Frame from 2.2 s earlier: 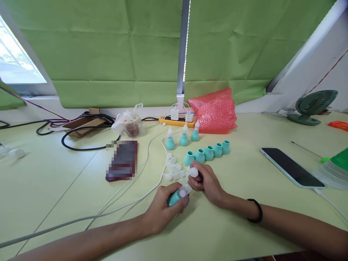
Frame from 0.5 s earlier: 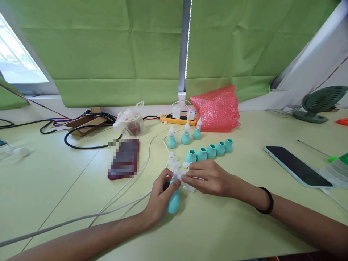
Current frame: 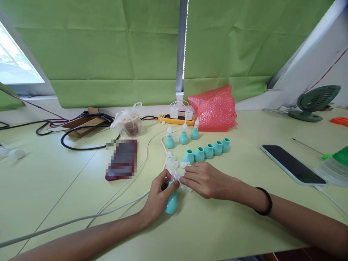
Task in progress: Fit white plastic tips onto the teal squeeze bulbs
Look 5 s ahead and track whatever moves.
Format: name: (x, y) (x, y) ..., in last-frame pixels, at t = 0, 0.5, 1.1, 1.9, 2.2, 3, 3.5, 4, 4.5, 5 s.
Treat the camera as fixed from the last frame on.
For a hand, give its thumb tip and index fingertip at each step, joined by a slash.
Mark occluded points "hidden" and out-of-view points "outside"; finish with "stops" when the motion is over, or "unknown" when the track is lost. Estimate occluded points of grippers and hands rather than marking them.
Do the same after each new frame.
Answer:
left hand: (179, 180)/(172, 185) (179, 179)/(171, 185) (184, 187)/(176, 189) (179, 180)/(173, 185) (179, 181)/(173, 187) (177, 179)/(170, 185) (178, 184)/(171, 189) (178, 182)/(172, 187) (177, 180)/(171, 185) (177, 179)/(171, 185)
right hand: (185, 179)/(189, 186) (185, 180)/(187, 183) (187, 188)/(184, 189) (183, 179)/(182, 180) (183, 179)/(183, 183) (181, 177)/(178, 178) (183, 182)/(184, 186) (184, 184)/(186, 188) (184, 181)/(180, 180) (183, 180)/(181, 182)

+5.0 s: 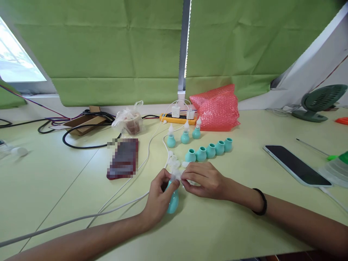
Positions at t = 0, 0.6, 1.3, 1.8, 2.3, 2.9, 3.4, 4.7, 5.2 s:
teal squeeze bulb: (173, 202) (170, 189) (179, 196) (183, 204) (189, 226) (184, 194) (184, 188) (236, 139) (236, 139)
white plastic tip: (198, 122) (198, 122) (198, 122) (198, 122) (198, 122) (198, 122) (198, 122) (198, 122) (209, 129)
clear plastic connector: (176, 175) (177, 172) (182, 180) (185, 186) (190, 185) hidden hidden hidden hidden
clear plastic connector: (197, 127) (197, 127) (197, 127) (197, 127) (197, 127) (197, 127) (197, 127) (197, 127) (205, 136)
left hand: (179, 179)/(172, 185) (182, 179)/(178, 184) (193, 200)/(189, 198) (196, 208)/(188, 211) (203, 232)/(203, 216) (193, 197)/(193, 185) (188, 192)/(178, 176) (194, 220)/(201, 212) (195, 224)/(200, 215)
right hand: (185, 179)/(183, 182) (188, 167)/(184, 169) (182, 183)/(195, 193) (184, 188)/(202, 191) (183, 171)/(199, 183) (182, 164)/(185, 162) (187, 187)/(190, 187) (216, 124)/(215, 115) (195, 133)/(197, 119)

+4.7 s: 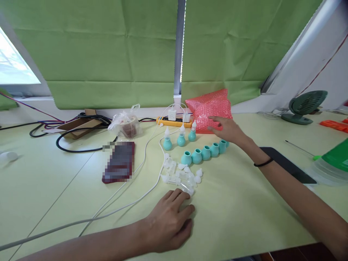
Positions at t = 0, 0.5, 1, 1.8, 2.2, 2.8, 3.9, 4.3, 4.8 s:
teal squeeze bulb: (192, 136) (192, 135) (196, 161) (194, 208) (188, 202) (196, 190) (199, 191) stops
white plastic tip: (194, 125) (203, 132) (216, 142) (166, 177) hidden hidden hidden hidden hidden
clear plastic connector: (193, 129) (199, 138) (208, 150) (181, 201) (175, 202) (180, 184) (182, 185) stops
left hand: (190, 221)/(196, 213) (190, 225)/(196, 217) (181, 200)/(182, 189) (165, 171)/(171, 181) (170, 183)/(177, 167) (179, 187)/(185, 180) (180, 187)/(183, 189) (180, 190)/(182, 195) (175, 189)/(178, 190)
right hand: (210, 127)/(209, 118) (190, 135)/(192, 122) (204, 166)/(204, 149) (187, 210)/(178, 199) (183, 206)/(174, 195) (189, 191)/(187, 182) (190, 192)/(190, 184) (190, 194)/(191, 189) (191, 192)/(190, 188)

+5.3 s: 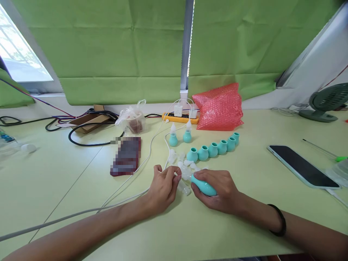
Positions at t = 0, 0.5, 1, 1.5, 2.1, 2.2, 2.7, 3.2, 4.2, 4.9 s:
teal squeeze bulb: (204, 186) (205, 189) (196, 210) (199, 194) (198, 207) (198, 209) (202, 212) (202, 187) (244, 134) (243, 138)
clear plastic connector: (186, 175) (186, 179) (176, 214) (181, 191) (182, 197) (183, 198) (184, 204) (186, 180) hidden hidden
left hand: (176, 177)/(180, 179) (170, 169)/(173, 171) (179, 175)/(181, 176) (178, 181)/(186, 176) (184, 196)/(180, 209) (184, 199)/(180, 211) (185, 193)/(180, 208) (184, 186)/(185, 181) (187, 192)/(195, 181) (184, 191)/(193, 180)
right hand: (195, 185)/(196, 181) (195, 187)/(195, 182) (188, 224)/(185, 208) (189, 200)/(189, 187) (188, 215)/(190, 206) (187, 218)/(191, 209) (195, 220)/(192, 211) (195, 190)/(193, 183) (247, 130)/(249, 128) (244, 122)/(248, 120)

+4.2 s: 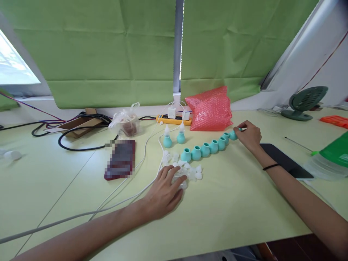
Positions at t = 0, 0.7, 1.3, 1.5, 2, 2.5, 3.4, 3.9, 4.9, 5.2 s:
teal squeeze bulb: (167, 142) (167, 142) (167, 142) (166, 143) (167, 153) (169, 186) (206, 193) (205, 192) (182, 183) (164, 182)
teal squeeze bulb: (181, 138) (181, 138) (181, 138) hidden hidden hidden (212, 201) (200, 195) (183, 191) (171, 189)
white plastic tip: (167, 129) (167, 129) (167, 129) (165, 133) (160, 122) (195, 175) (225, 175) (226, 169) (217, 181) (205, 182)
white plastic tip: (182, 126) (182, 126) hidden hidden hidden hidden hidden hidden hidden (176, 163)
left hand: (181, 191)/(188, 180) (178, 190)/(187, 179) (177, 191)/(185, 178) (178, 191)/(186, 178) (184, 195)/(196, 187) (181, 193)/(182, 184) (219, 201)/(215, 190) (224, 199)/(219, 186) (204, 193)/(193, 175) (182, 178)/(173, 174)
right hand: (236, 130)/(238, 128) (233, 123)/(236, 121) (163, 133)/(165, 127) (160, 137)/(165, 134) (154, 123)/(159, 120) (174, 179)/(188, 176) (208, 166)/(213, 173) (217, 162)/(217, 170) (209, 167)/(215, 177) (195, 182)/(198, 181)

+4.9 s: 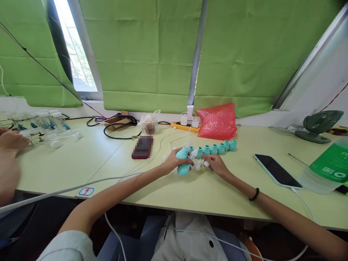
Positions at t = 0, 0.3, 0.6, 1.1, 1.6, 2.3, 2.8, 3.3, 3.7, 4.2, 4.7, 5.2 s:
teal squeeze bulb: (182, 154) (171, 157) (171, 157) (174, 164) (180, 169) (177, 166) (178, 169) (176, 168) (179, 169) (176, 170) (177, 167) (179, 172)
teal squeeze bulb: (184, 170) (176, 168) (176, 165) hidden hidden (184, 162) (185, 164) (184, 164) (186, 165) (187, 165) (187, 174) (189, 173)
white plastic tip: (206, 163) (199, 165) (193, 165) (193, 161) hidden hidden hidden hidden hidden hidden hidden hidden
white plastic tip: hidden (182, 150) (181, 148) (187, 155) (194, 162) (195, 160) (195, 159) (204, 157) hidden hidden hidden hidden
left hand: (195, 163)/(191, 156) (183, 157)/(179, 155) (181, 157)/(178, 152) (183, 162)/(183, 156) (184, 168)/(186, 159) (184, 167)/(188, 157) (183, 167)/(188, 160) (184, 167)/(189, 159) (185, 168)/(190, 162) (185, 170)/(188, 160) (187, 169)/(192, 163) (189, 173)/(190, 171)
right hand: (203, 155)/(207, 164) (193, 165)/(195, 166) (191, 167)/(192, 163) (193, 164)/(192, 156) (195, 165)/(192, 162) (200, 163)/(200, 160) (194, 158)/(201, 162) (200, 156)/(205, 158) (199, 155)/(202, 158) (195, 166)/(192, 161) (196, 167)/(193, 162) (192, 172)/(193, 165)

